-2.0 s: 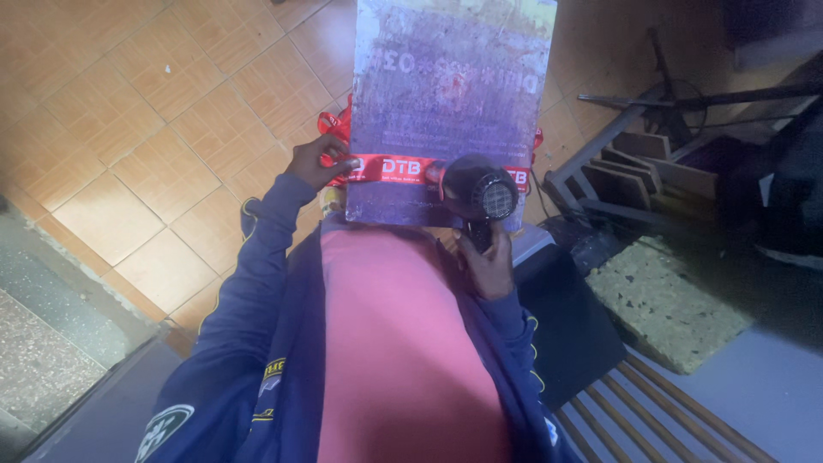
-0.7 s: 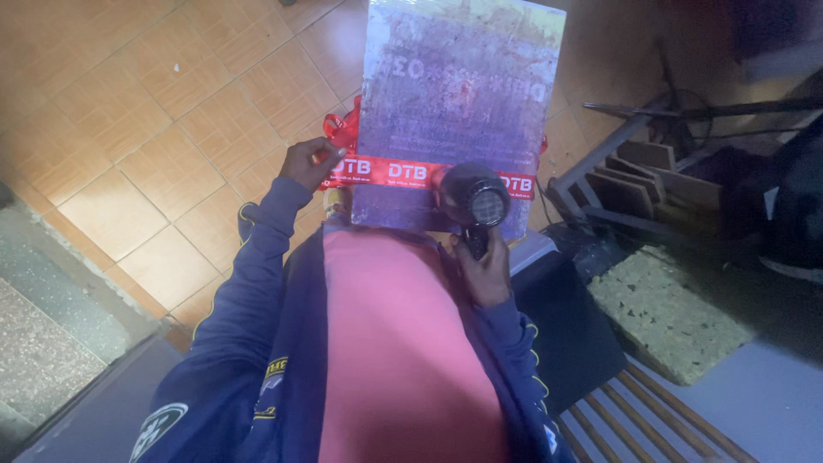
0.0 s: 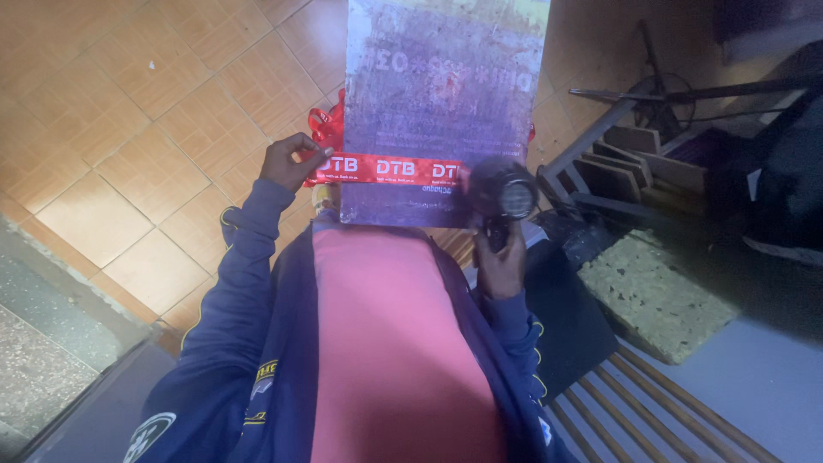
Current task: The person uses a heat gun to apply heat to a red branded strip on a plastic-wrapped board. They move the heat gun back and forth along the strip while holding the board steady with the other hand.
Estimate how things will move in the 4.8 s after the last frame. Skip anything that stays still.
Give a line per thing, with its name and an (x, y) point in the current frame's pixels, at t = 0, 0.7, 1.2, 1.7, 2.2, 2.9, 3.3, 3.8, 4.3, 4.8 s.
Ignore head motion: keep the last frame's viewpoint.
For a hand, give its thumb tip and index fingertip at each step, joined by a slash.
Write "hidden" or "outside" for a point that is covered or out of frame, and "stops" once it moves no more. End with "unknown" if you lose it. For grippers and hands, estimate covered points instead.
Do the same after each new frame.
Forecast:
black heat gun: (499, 194) (502, 195) (487, 202) (506, 200) (497, 189) (465, 189) (452, 192) (495, 183) (482, 184) (497, 197)
left hand: (326, 155)/(320, 151) (329, 154)/(325, 153) (337, 157)/(335, 155) (297, 167)/(292, 160) (344, 161)/(327, 151) (356, 168)/(338, 160) stops
right hand: (474, 231)/(487, 217) (474, 230)/(487, 220) (459, 242)/(471, 230) (479, 232)/(491, 223) (471, 223)/(485, 212) (441, 234)/(457, 213) (434, 232)/(451, 215) (469, 215)/(482, 203) (458, 219)/(470, 211) (470, 231)/(481, 222)

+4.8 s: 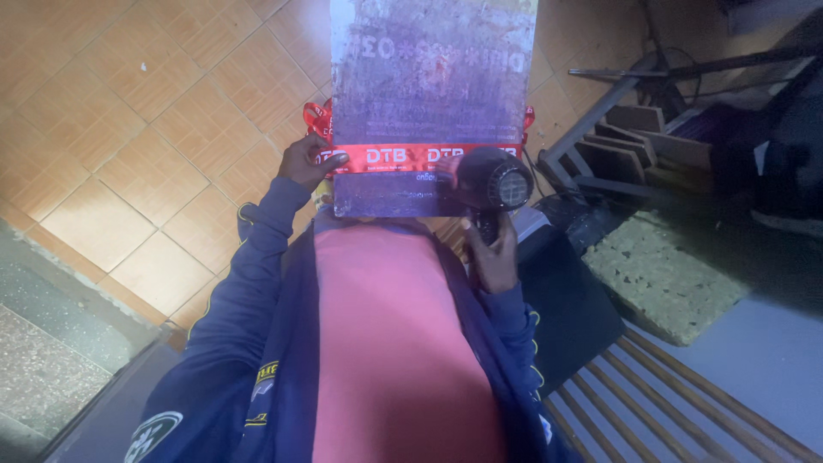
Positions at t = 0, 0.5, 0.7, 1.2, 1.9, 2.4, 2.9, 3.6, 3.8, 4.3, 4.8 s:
left hand: (345, 157)/(330, 149) (341, 162)/(327, 153) (291, 175)/(280, 167) (355, 171)/(329, 158) (356, 170)/(330, 158) (352, 170)/(326, 156) (349, 171)/(320, 158) (276, 159)/(261, 151) (344, 160)/(319, 137) (348, 159)/(323, 141) (342, 152)/(324, 143)
right hand: (465, 220)/(475, 211) (467, 217)/(479, 208) (477, 214)/(489, 204) (463, 207)/(478, 191) (462, 210)/(477, 198) (472, 219)/(486, 210) (456, 224)/(466, 218) (459, 213)/(477, 195) (454, 210)/(470, 191) (458, 215)/(473, 204) (459, 221)/(473, 209)

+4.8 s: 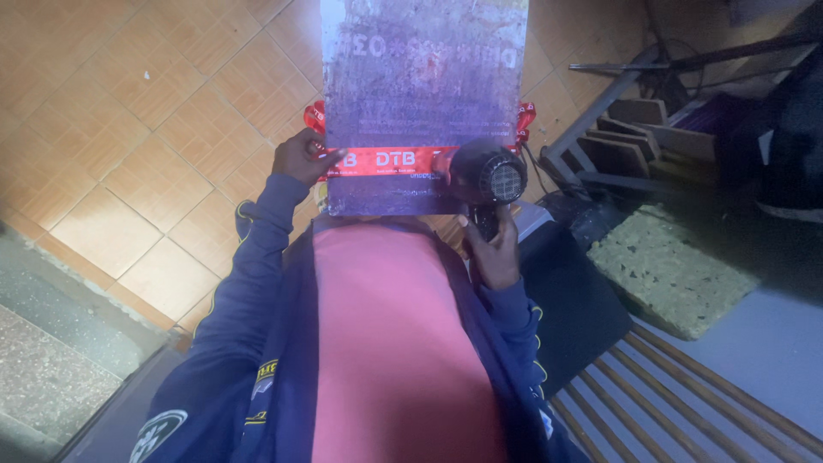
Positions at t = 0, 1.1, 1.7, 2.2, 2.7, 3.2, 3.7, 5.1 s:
black heat gun: (486, 177) (509, 167) (516, 183) (476, 173) (435, 169) (489, 163) (504, 172) (485, 172)
left hand: (343, 154)/(324, 145) (333, 151)/(313, 153) (309, 162)/(299, 161) (339, 164)/(327, 153) (342, 164)/(330, 156) (339, 163)/(327, 155) stops
right hand: (460, 218)/(474, 206) (483, 204)/(497, 189) (486, 220)/(498, 214) (452, 214)/(465, 198) (419, 215)/(431, 190) (463, 202)/(473, 191) (478, 207)/(487, 199) (458, 212)/(471, 198)

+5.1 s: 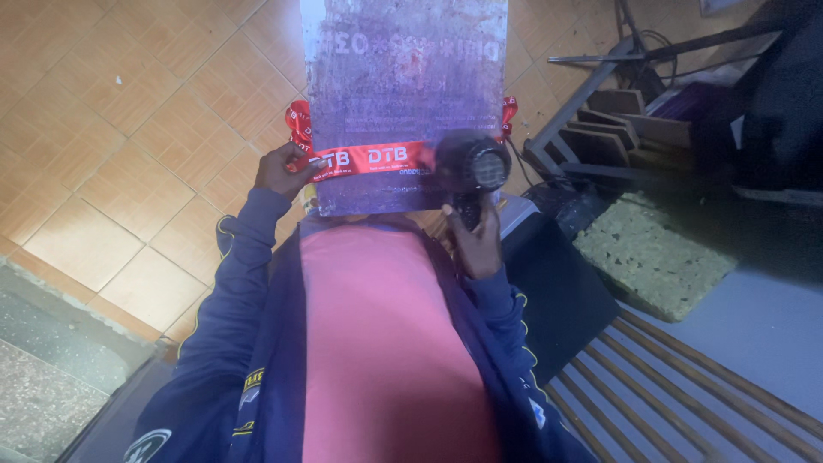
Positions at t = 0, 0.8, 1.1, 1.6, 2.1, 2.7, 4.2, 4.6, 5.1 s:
black heat gun: (469, 166) (445, 169) (478, 169) (527, 158) (512, 162) (526, 172) (461, 167) (377, 174) (354, 187)
red DTB branded ribbon: (381, 158) (372, 161) (382, 161) (389, 162) (386, 161) (400, 160) (357, 166) (323, 168) (303, 171)
purple plastic-wrapped board: (406, 93) (406, 93) (406, 93) (406, 93) (406, 93) (406, 93) (399, 94) (382, 95) (366, 97)
left hand: (322, 163)/(305, 159) (310, 163)/(296, 157) (327, 167)/(308, 159) (324, 167)/(309, 160) (326, 167)/(311, 160) (324, 168)/(313, 159) (282, 173)/(275, 172) (264, 180)/(258, 180) (230, 173)/(225, 180)
right hand: (444, 207)/(456, 193) (424, 217)/(433, 201) (456, 210)/(471, 199) (492, 188)/(505, 179) (483, 200)/(492, 190) (497, 207)/(506, 202) (438, 209)/(448, 198) (370, 222)/(379, 193) (348, 234)/(355, 216)

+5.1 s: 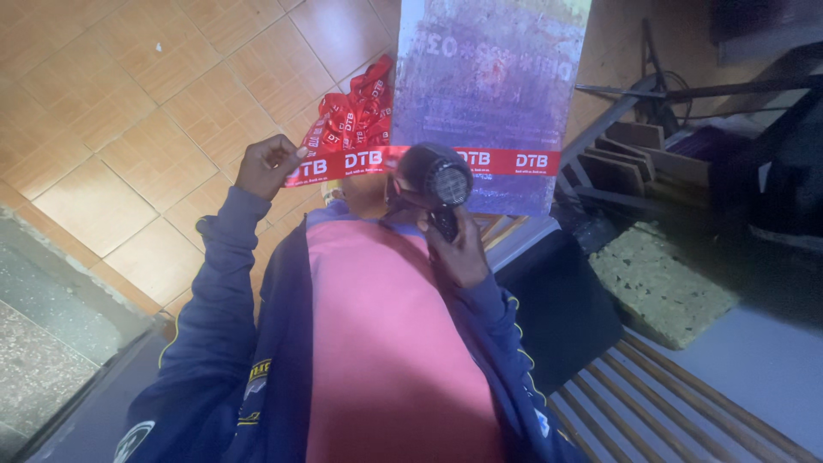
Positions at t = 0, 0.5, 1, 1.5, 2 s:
black heat gun: (432, 180) (463, 182) (532, 178) (534, 183) (444, 167)
red DTB branded ribbon: (374, 159) (386, 159) (438, 158) (442, 158) (467, 161)
purple plastic-wrapped board: (484, 96) (487, 100) (498, 95) (503, 100) (508, 108)
left hand: (306, 152)/(299, 158) (308, 153)/(302, 155) (415, 150)/(380, 116) (401, 151)/(372, 121) (342, 140)/(346, 166)
right hand: (420, 224)/(428, 209) (445, 221)/(456, 214) (497, 221)/(513, 202) (515, 219)/(526, 208) (435, 211)/(447, 180)

